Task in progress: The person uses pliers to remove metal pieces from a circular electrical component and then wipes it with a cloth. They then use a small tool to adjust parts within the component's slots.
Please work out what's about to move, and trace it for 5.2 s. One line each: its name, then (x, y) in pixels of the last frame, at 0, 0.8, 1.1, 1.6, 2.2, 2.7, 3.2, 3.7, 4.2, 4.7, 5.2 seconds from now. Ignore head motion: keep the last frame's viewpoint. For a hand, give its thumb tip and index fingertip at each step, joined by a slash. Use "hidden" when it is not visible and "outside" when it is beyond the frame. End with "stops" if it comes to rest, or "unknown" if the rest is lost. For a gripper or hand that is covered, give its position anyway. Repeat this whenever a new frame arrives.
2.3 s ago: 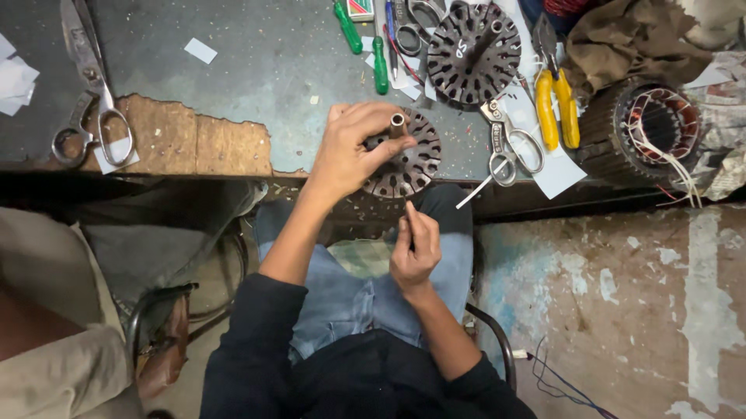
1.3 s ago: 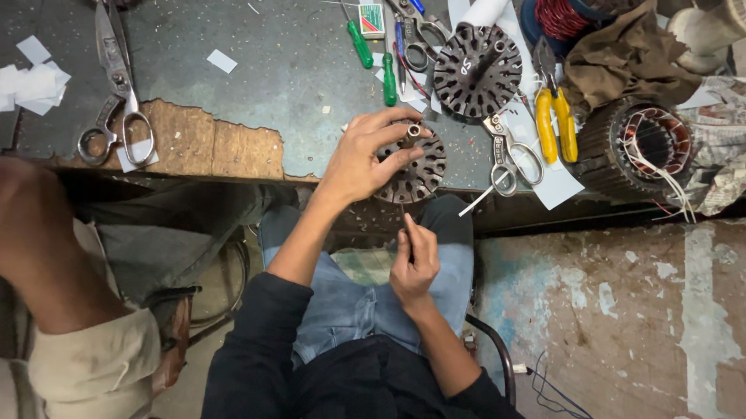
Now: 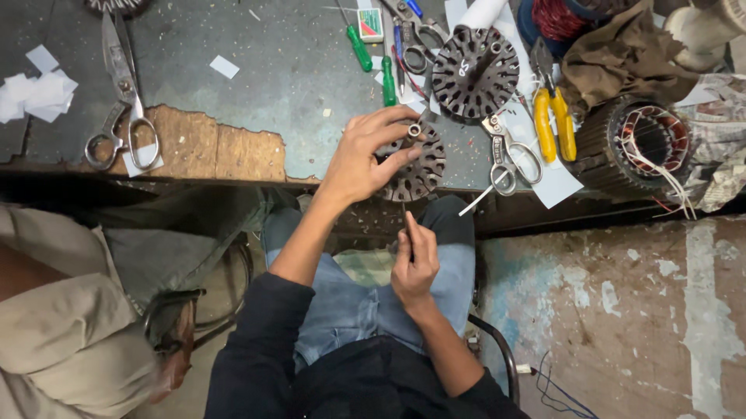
thin metal pick tool: (406, 219) (411, 238) (432, 220) (432, 208) (409, 228) (404, 226) (395, 216) (416, 223) (414, 219) (413, 213) (414, 212)
right hand: (404, 233)/(410, 215) (411, 247)/(414, 229) (427, 233)/(433, 216) (426, 220)/(431, 203) (407, 241)/(412, 224) (402, 237)/(408, 221) (399, 235)/(400, 221) (413, 236)/(419, 220) (410, 231)/(418, 214) (405, 221)/(418, 207) (403, 221)/(417, 206)

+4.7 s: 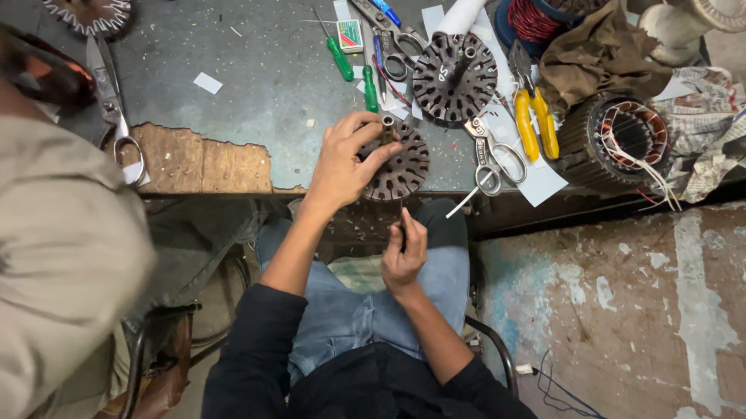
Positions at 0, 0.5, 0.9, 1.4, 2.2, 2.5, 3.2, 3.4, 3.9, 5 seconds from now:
thin metal pick tool: (402, 216) (403, 216) (404, 213) (403, 212) (399, 234) (393, 222) (402, 217) (391, 237) (403, 219) (405, 217)
right hand: (396, 225)/(406, 211) (393, 225)/(406, 210) (395, 224)/(405, 205) (394, 224)/(405, 205) (395, 246)/(400, 227) (388, 234)/(394, 216) (395, 225)/(401, 209) (390, 245)/(393, 226) (397, 231)/(405, 211) (400, 230)/(406, 211)

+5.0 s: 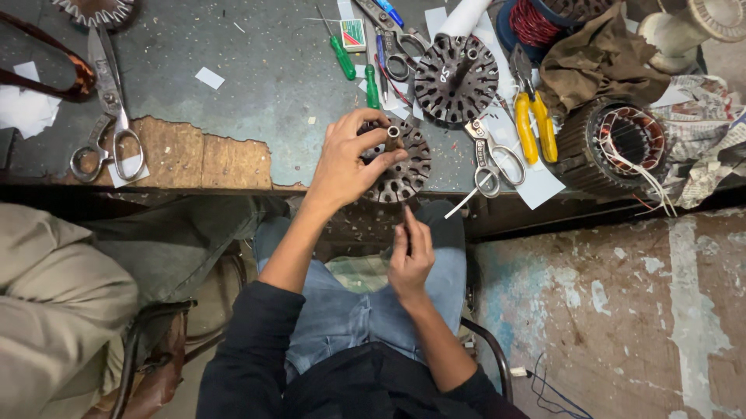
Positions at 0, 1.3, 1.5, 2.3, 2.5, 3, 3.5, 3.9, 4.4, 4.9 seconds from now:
thin metal pick tool: (406, 216) (391, 236) (390, 234) (391, 221) (391, 221) (395, 220) (379, 241) (391, 232) (396, 225) (398, 219)
right hand: (400, 229)/(407, 210) (387, 246)/(392, 227) (386, 246)/(391, 228) (384, 229)/(392, 212) (385, 230)/(393, 212) (391, 230)/(398, 210) (382, 247)/(381, 228) (387, 243)/(391, 224) (391, 234)/(399, 216) (391, 226)/(400, 210)

